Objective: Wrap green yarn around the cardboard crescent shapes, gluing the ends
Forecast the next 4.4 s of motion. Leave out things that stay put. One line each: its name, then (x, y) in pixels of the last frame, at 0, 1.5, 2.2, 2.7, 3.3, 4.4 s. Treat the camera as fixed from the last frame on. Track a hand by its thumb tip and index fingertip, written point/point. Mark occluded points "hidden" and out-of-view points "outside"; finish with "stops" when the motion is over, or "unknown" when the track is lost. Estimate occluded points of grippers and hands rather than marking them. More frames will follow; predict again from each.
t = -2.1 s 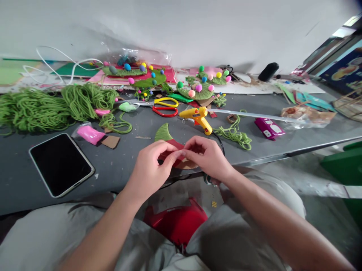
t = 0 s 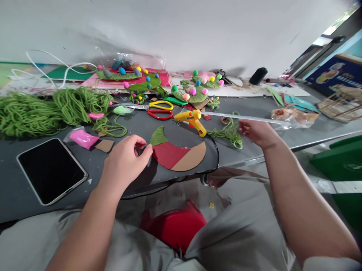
loose strand of green yarn: hidden (219, 137) (234, 128) (223, 135) (220, 135) (224, 135)
left hand: (152, 146)/(147, 147) (184, 150)/(185, 152) (77, 119)/(82, 128) unknown

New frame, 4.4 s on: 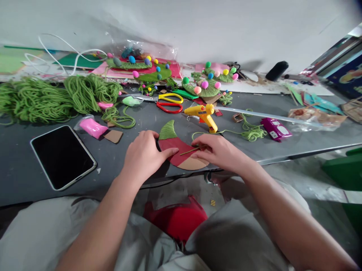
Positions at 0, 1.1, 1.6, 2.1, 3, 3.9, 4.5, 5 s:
cardboard crescent partly wrapped in green yarn: (180, 154) (192, 157) (189, 158) (190, 159) (179, 174) (173, 208) (174, 205) (175, 194)
left hand: (177, 148)/(160, 138) (191, 152)/(182, 134) (181, 141)/(181, 133) (181, 139)/(181, 135) (179, 141)/(181, 132) (191, 169)/(189, 151) (191, 166)/(184, 148) (186, 156)/(180, 146)
right hand: (192, 155)/(193, 148) (193, 140)/(191, 142) (192, 145)/(194, 148) (192, 144)/(193, 147) (198, 153)/(195, 155) (187, 151)/(190, 155) (187, 148)/(188, 152) (189, 158)/(192, 160)

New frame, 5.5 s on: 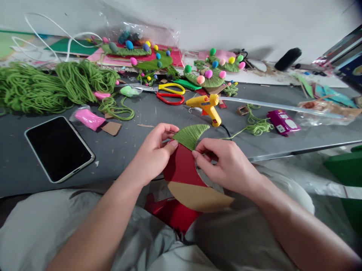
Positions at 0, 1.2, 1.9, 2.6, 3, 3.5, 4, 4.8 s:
cardboard crescent partly wrapped in green yarn: (183, 173) (192, 168) (167, 183) (168, 161) (168, 154) (167, 186) (172, 164) (162, 182)
loose strand of green yarn: (257, 126) (259, 125) (263, 124) (254, 132) (252, 134) (255, 131) (236, 131) (244, 122)
left hand: (181, 141)/(179, 131) (190, 141)/(187, 127) (191, 158)/(191, 152) (180, 134)/(176, 127) (173, 124)/(167, 118) (194, 158)/(196, 153) (184, 136)/(181, 130) (190, 151)/(189, 145)
right hand: (198, 156)/(199, 160) (205, 135)/(204, 146) (199, 135)/(196, 138) (192, 154)/(187, 156) (192, 147)/(186, 153) (199, 139)/(197, 143) (197, 155)/(194, 155) (198, 142)/(194, 145)

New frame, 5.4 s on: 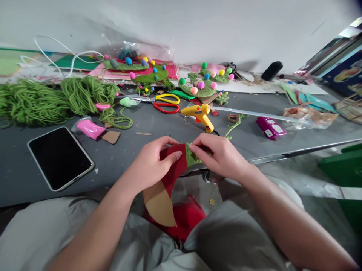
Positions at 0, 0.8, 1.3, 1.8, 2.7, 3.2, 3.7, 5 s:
cardboard crescent partly wrapped in green yarn: (167, 179) (167, 161) (164, 182) (168, 159) (163, 154) (168, 166) (168, 181) (171, 149)
loose strand of green yarn: (232, 128) (231, 132) (235, 128) (231, 132) (233, 135) (234, 134) (233, 133) (214, 138)
left hand: (183, 151)/(181, 148) (170, 133)/(165, 127) (187, 156)/(188, 152) (174, 136)/(169, 129) (163, 128)/(159, 121) (178, 138)/(178, 130) (187, 154)/(190, 149) (170, 129)/(169, 120)
right hand: (193, 148)/(194, 153) (189, 151)/(186, 156) (191, 142)/(190, 146) (188, 152)/(183, 153) (191, 146)/(190, 151) (193, 149)/(189, 151) (194, 140)/(194, 143) (192, 147)/(189, 152)

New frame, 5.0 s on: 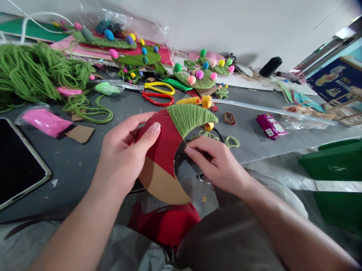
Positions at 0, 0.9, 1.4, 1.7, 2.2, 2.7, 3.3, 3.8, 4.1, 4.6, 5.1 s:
cardboard crescent partly wrapped in green yarn: (163, 154) (134, 170) (168, 132) (165, 139) (167, 142) (173, 148) (169, 145) (186, 200) (181, 203) (179, 197) (161, 154)
loose strand of green yarn: (218, 139) (202, 165) (205, 150) (199, 158) (206, 153) (209, 155) (212, 168) (199, 155) (195, 157) (193, 138) (198, 138)
left hand: (161, 127)/(160, 114) (169, 142)/(186, 149) (146, 141)/(118, 84) (167, 152)/(168, 117) (174, 155)/(165, 121) (192, 180)/(176, 125) unknown
right hand: (190, 150)/(186, 156) (186, 140)/(184, 139) (204, 120)/(209, 139) (196, 130)/(196, 146) (202, 134)/(198, 140) (197, 144)/(191, 146) (200, 147)/(192, 157) (193, 153)/(191, 151) (191, 155)/(190, 155) (186, 153)/(186, 154) (197, 154)/(194, 155)

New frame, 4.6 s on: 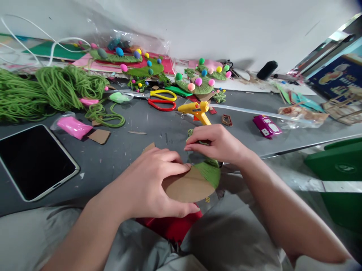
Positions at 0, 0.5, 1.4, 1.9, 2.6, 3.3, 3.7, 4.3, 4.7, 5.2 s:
cardboard crescent partly wrapped in green yarn: (182, 184) (167, 150) (179, 151) (180, 172) (170, 139) (163, 139) (142, 114) (134, 115) (145, 127) (157, 134)
loose strand of green yarn: (192, 137) (196, 137) (206, 161) (189, 146) (192, 144) (186, 138) (180, 143) (176, 148) (203, 155) (177, 139)
left hand: (197, 212)/(193, 175) (178, 161)/(167, 140) (187, 170)/(181, 132) (172, 182)/(192, 152) (171, 144)/(169, 133) (167, 142)/(162, 132) (158, 129)/(146, 124) (144, 119)/(136, 115) (147, 128)/(141, 121) (161, 140)/(155, 131)
right hand: (187, 149)/(187, 150) (196, 150)/(194, 151) (194, 148)/(193, 148) (195, 136)/(192, 152) (200, 158)/(191, 158) (193, 143)/(192, 146) (186, 147)/(180, 148) (178, 142)/(175, 150) (183, 143)/(185, 146) (176, 139)/(184, 143)

